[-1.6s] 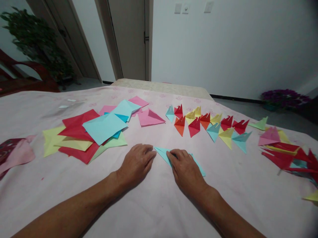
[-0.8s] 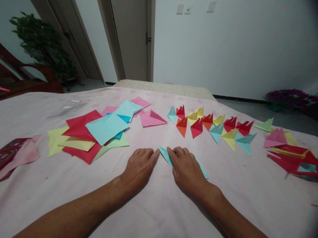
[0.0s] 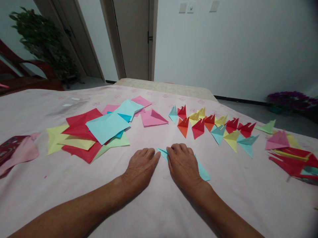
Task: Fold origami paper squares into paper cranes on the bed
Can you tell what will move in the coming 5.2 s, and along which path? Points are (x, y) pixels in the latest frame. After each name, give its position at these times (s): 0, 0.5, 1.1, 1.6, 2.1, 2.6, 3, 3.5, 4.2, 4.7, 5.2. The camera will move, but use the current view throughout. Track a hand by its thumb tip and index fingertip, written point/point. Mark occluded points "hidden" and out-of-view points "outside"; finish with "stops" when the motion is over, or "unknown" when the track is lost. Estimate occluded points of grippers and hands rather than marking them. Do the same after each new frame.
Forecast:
light blue folded origami paper: (201, 170) (200, 169) (201, 169) (200, 168) (199, 168) (199, 168) (199, 168) (199, 168) (175, 163) (182, 168) (180, 167)
left hand: (154, 163)/(160, 155) (154, 161)/(160, 153) (155, 161)/(161, 154) (156, 160)/(161, 153) (156, 160)/(160, 154) (156, 160)/(160, 153) (156, 159)/(159, 153) (155, 158)/(158, 154) (155, 157)/(160, 151) (164, 158)/(161, 155) (162, 157)/(161, 153)
right hand: (170, 156)/(168, 152) (166, 154)/(165, 152) (167, 153)/(166, 151) (168, 151)/(167, 152) (164, 152)/(165, 153) (163, 153)/(161, 149) (163, 154)/(162, 151) (163, 154)/(162, 153) (179, 153)/(174, 145) (185, 157)/(180, 156) (186, 163)/(185, 164)

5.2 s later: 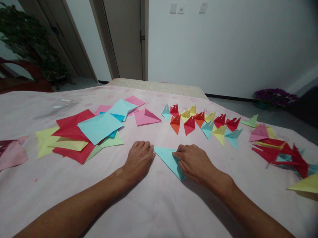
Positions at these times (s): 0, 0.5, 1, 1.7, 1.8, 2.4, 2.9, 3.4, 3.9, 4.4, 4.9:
light blue folded origami paper: (171, 161) (166, 156) (168, 155) (177, 162) (180, 165) (171, 159) (167, 164) (166, 158) (168, 154) stops
left hand: (155, 153)/(154, 149) (157, 156)/(159, 148) (168, 169)/(168, 153) (159, 162)/(157, 145) (161, 164)/(162, 149) (162, 171)/(171, 171) (145, 160)/(150, 160) (145, 163)/(147, 162) (147, 154)/(148, 155) (148, 153)/(147, 153) (147, 151)/(147, 152)
right hand: (177, 158)/(176, 159) (170, 160)/(171, 149) (171, 160)/(171, 148) (192, 163)/(190, 155) (199, 164)/(193, 160) (179, 188)/(170, 169) (183, 173)/(176, 168) (180, 174)/(170, 168) (176, 166)/(179, 173) (176, 160)/(184, 171) (175, 161)/(185, 171)

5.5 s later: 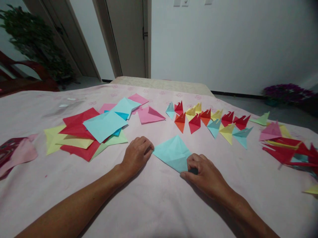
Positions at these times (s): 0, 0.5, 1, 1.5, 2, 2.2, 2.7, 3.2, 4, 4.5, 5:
light blue folded origami paper: (175, 154) (176, 155) (178, 157) (175, 155) (178, 158) (185, 166) (186, 167) (184, 169) (185, 172) (185, 174) (187, 177)
left hand: (151, 150)/(152, 150) (154, 160)/(159, 155) (166, 184)/(172, 166) (166, 194)/(175, 172) (166, 192)/(175, 171) (169, 187)/(175, 165) (167, 181)/(176, 164) (165, 169)/(173, 158) (164, 168)/(170, 156) (172, 165)/(175, 150) (179, 174)/(184, 157)
right hand: (183, 172)/(190, 176) (188, 168)/(192, 175) (188, 159)/(194, 169) (183, 171)/(184, 173) (183, 153)/(182, 140) (189, 159)/(188, 151) (186, 155)/(180, 149) (193, 164)/(176, 155) (188, 163)/(175, 160) (191, 168)/(177, 163) (203, 177)/(187, 168)

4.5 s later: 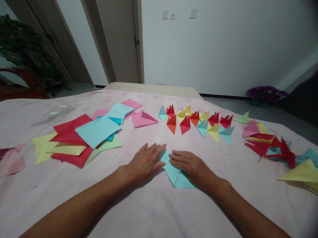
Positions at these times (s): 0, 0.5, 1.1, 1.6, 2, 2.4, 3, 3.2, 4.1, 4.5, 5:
light blue folded origami paper: (176, 172) (178, 175) (178, 171) (179, 161) (177, 160) (166, 158) (163, 157) (163, 158) (163, 157) stops
left hand: (164, 165)/(167, 150) (170, 173)/(175, 156) (176, 192)/(177, 168) (155, 160)/(159, 154) (167, 163)/(168, 152) (153, 151)/(155, 150) (143, 152)/(152, 143) (144, 151)/(154, 143) (148, 155)/(152, 157) (143, 152)/(148, 155) (145, 151)/(151, 151)
right hand: (181, 166)/(169, 162) (193, 174)/(178, 166) (188, 166)/(177, 152) (197, 160)/(200, 139) (190, 170)/(180, 167) (182, 172)/(169, 163) (181, 174)/(167, 163) (179, 174)/(165, 162) (175, 168)/(169, 167) (187, 163)/(177, 153) (184, 161)/(177, 158)

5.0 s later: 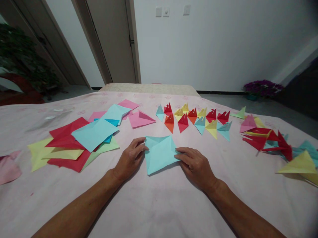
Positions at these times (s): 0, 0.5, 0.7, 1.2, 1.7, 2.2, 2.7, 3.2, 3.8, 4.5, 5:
light blue folded origami paper: (161, 154) (162, 150) (166, 158) (162, 153) (163, 152) (164, 154) (164, 153) (170, 159) (175, 165) (170, 167) (170, 169)
left hand: (143, 151)/(149, 151) (148, 160)/(150, 157) (146, 154)/(151, 154) (144, 155)/(148, 155) (145, 153)/(145, 155) (146, 153)/(147, 154) (150, 167)/(157, 161) (156, 169)/(164, 163) (162, 165)/(164, 163) (159, 163)/(159, 159) (160, 162)/(165, 150)
right hand: (182, 159)/(175, 157) (180, 163)/(174, 162) (176, 171)/(169, 171) (168, 168)/(168, 171) (173, 163)/(169, 149) (173, 166)/(168, 162) (174, 169)/(167, 166) (178, 152)/(180, 134) (177, 151)/(174, 145) (177, 165)/(163, 157) (178, 169)/(162, 159)

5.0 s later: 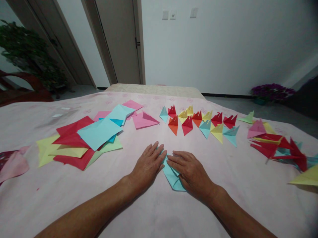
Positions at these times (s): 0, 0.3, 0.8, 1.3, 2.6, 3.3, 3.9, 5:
light blue folded origami paper: (173, 173) (172, 173) (175, 173) (178, 166) (163, 150) (168, 178) (173, 173) (176, 165)
left hand: (163, 164)/(168, 153) (163, 164)/(166, 152) (160, 159)/(159, 143) unknown
right hand: (181, 173)/(166, 162) (181, 172)/(166, 162) (183, 164)/(174, 156) (189, 155)/(185, 154) (181, 160)/(174, 151) (180, 188)/(170, 179) (192, 187)/(181, 171) (193, 178)/(194, 174)

